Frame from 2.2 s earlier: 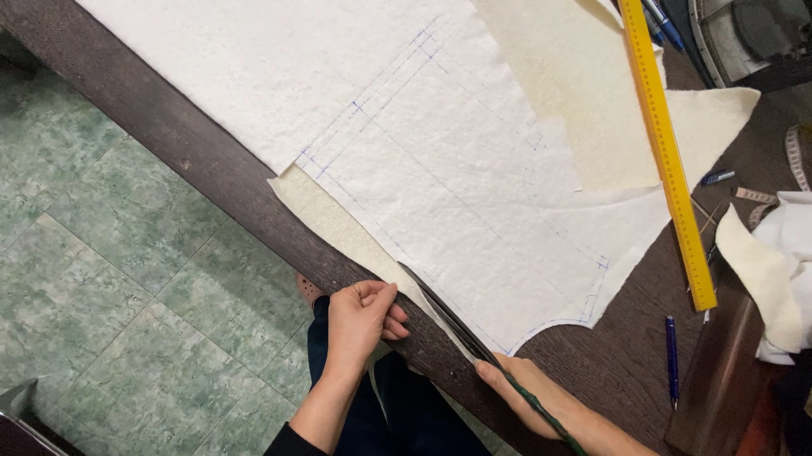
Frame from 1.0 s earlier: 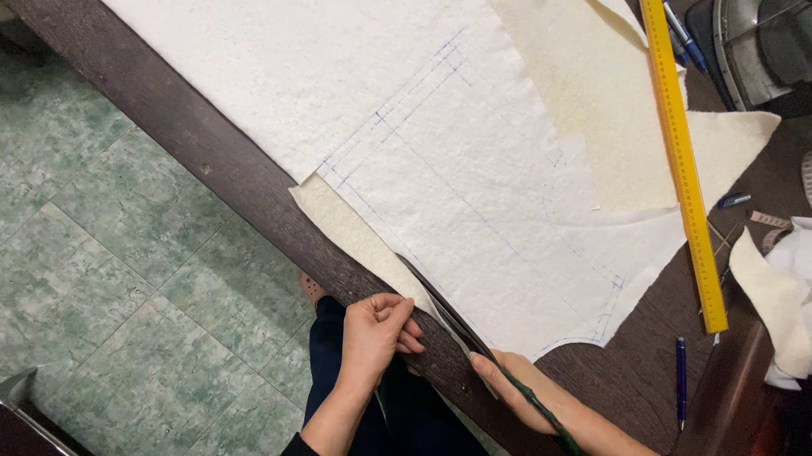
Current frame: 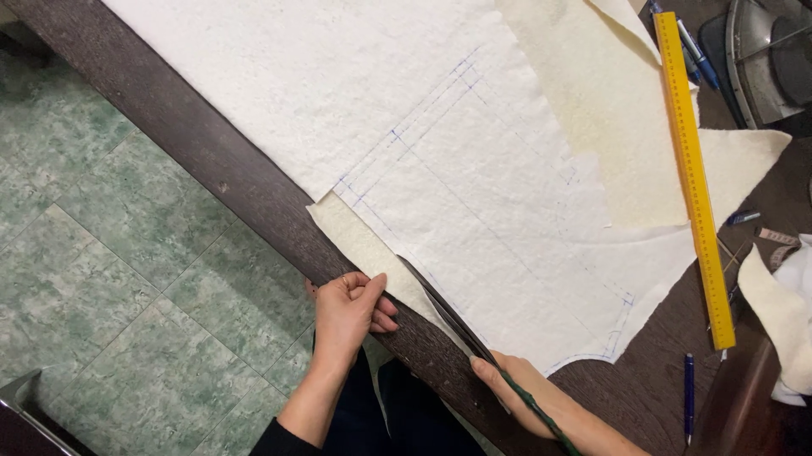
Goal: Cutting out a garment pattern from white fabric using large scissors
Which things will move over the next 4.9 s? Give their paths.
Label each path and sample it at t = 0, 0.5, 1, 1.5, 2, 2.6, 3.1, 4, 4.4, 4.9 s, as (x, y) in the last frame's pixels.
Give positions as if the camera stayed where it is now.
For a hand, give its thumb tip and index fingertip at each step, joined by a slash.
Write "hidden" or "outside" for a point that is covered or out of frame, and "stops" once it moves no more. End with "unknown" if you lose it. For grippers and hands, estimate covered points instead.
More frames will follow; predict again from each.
large scissors with green handles: (480, 350) (475, 342) (469, 335) (458, 312) (456, 310) (446, 298) (439, 287) (425, 274) stops
long tapered cream fabric strip: (391, 277) (388, 276) (385, 274) (384, 271) (381, 267) (382, 269) (379, 266) stops
left hand: (384, 274)/(381, 295) (383, 275)/(382, 296) (383, 275)/(381, 294) (384, 274)/(384, 295) (384, 272)/(382, 293) (340, 233)/(339, 252) stops
right hand: (474, 361)/(496, 390) (469, 351)/(486, 379) (463, 345)/(485, 373) (450, 320)/(464, 350) (450, 320)/(473, 347) (442, 309)/(449, 335) (431, 295)/(455, 325) (417, 285)/(438, 312) (421, 285)/(456, 310) (414, 279)/(437, 307)

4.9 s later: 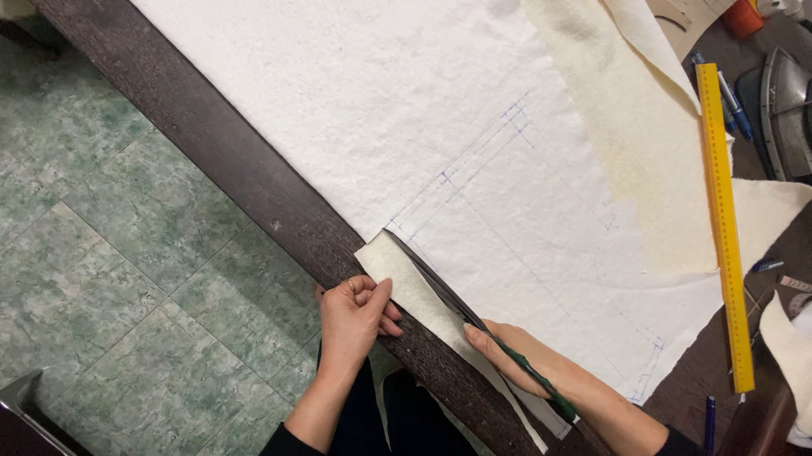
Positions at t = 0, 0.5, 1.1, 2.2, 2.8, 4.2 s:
large scissors with green handles: (473, 319) (475, 322) (476, 323) (627, 443) outside (676, 448)
long tapered cream fabric strip: (426, 310) (429, 312) (429, 313) (440, 332) (438, 324) (438, 324)
left hand: (390, 280)/(386, 300) (391, 281)/(391, 302) (394, 283)/(392, 303) (532, 426)/(519, 417) (570, 388)/(582, 337) (579, 437)/(621, 379)
right hand: (465, 327)/(486, 355) (464, 327)/(494, 353) (464, 329)/(494, 354) (614, 455)/outside outside outside

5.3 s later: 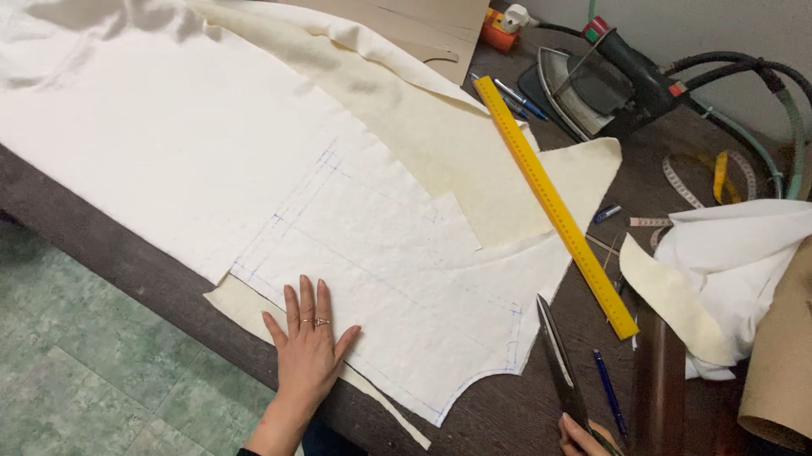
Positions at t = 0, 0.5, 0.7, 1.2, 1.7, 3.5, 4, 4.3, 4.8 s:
large scissors with green handles: (574, 403) (536, 389) (519, 383) (475, 367) (417, 366) outside outside (589, 455) (508, 367)
long tapered cream fabric strip: (260, 319) (260, 319) (260, 319) (260, 319) (295, 335) (487, 251) (609, 312) stops
left hand: (359, 330)/(322, 282) (324, 324)/(283, 276) (300, 318)/(260, 268) (258, 295)/(248, 247) (271, 364)/(280, 332) (503, 280)/(501, 266) outside (446, 441)/(462, 417) (314, 335)/(326, 307)

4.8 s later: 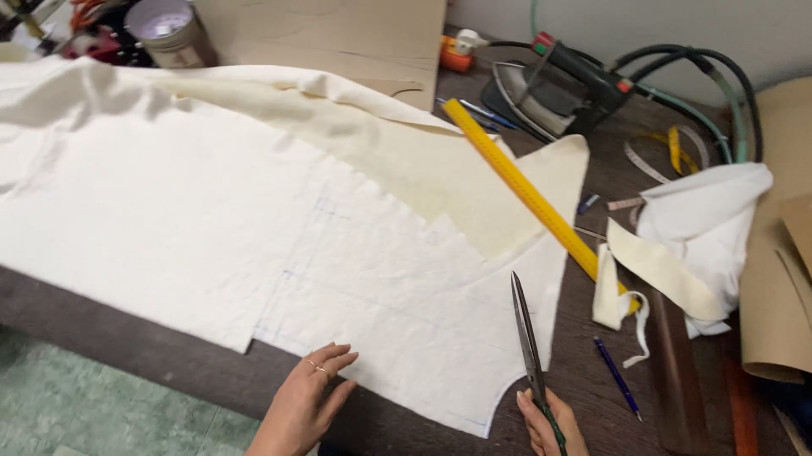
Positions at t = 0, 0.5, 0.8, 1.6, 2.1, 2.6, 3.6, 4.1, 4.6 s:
large scissors with green handles: (533, 369) (433, 360) (404, 353) (372, 268) (367, 296) (333, 335) stops
left hand: (352, 385)/(356, 355) (194, 372)/(207, 347) (176, 335)/(187, 312) (254, 262)/(265, 231) (261, 246)/(277, 214) (264, 273)/(286, 238) (300, 341)/(335, 301) (329, 251)/(353, 209) (350, 224)/(372, 189)
right hand: (519, 390)/(526, 402) (416, 380)/(423, 390) (387, 370)/(391, 383) (355, 285)/(361, 299) (348, 305)/(350, 323) (309, 340)/(308, 358) stops

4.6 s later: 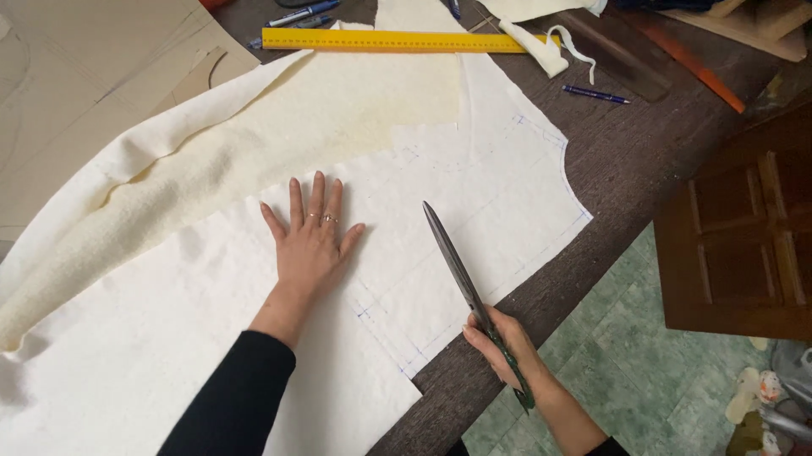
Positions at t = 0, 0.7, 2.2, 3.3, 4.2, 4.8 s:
large scissors with green handles: (472, 300) (472, 302) (473, 303) (469, 311) (474, 342) outside
left hand: (361, 228)/(336, 182) (277, 254)/(232, 222) (275, 259)/(235, 226) (406, 396)/(379, 359) (398, 421)/(389, 404) (400, 416)/(388, 402)
right hand: (463, 328)/(472, 336) (462, 330)/(473, 341) (462, 329)/(471, 339) (461, 336)/(471, 341) (466, 376)/(484, 379) outside

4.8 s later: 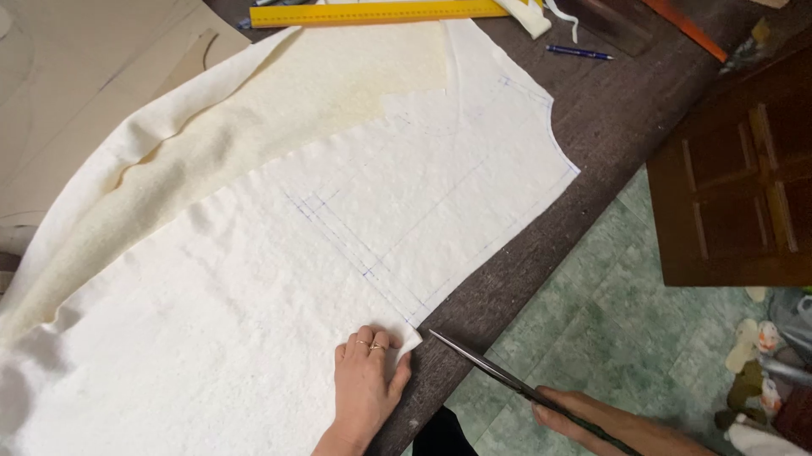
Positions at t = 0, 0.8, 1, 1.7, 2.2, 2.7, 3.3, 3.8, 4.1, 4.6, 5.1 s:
large scissors with green handles: (523, 389) (515, 397) (512, 396) (521, 390) (518, 392) (516, 394) (518, 395) (512, 393) (505, 400) (520, 395) (519, 337)
left hand: (409, 356)/(396, 346) (421, 366)/(398, 349) (419, 364)/(397, 351) (408, 356)/(398, 347) (405, 360)/(399, 352) (405, 362)/(397, 354) (406, 362)/(400, 353) (407, 361)/(400, 352) (406, 362)/(399, 355) (384, 313)/(383, 286) (450, 317)/(441, 268)
right hand: (573, 435)/(539, 389) (528, 415)/(514, 402) (522, 417)/(516, 421) (535, 416)/(519, 392) (535, 411)/(519, 390) (536, 416)/(517, 407) (536, 411)/(522, 396) (525, 413)/(510, 396) (526, 416)/(504, 398) (554, 423)/(529, 395) (513, 358)/(516, 370)

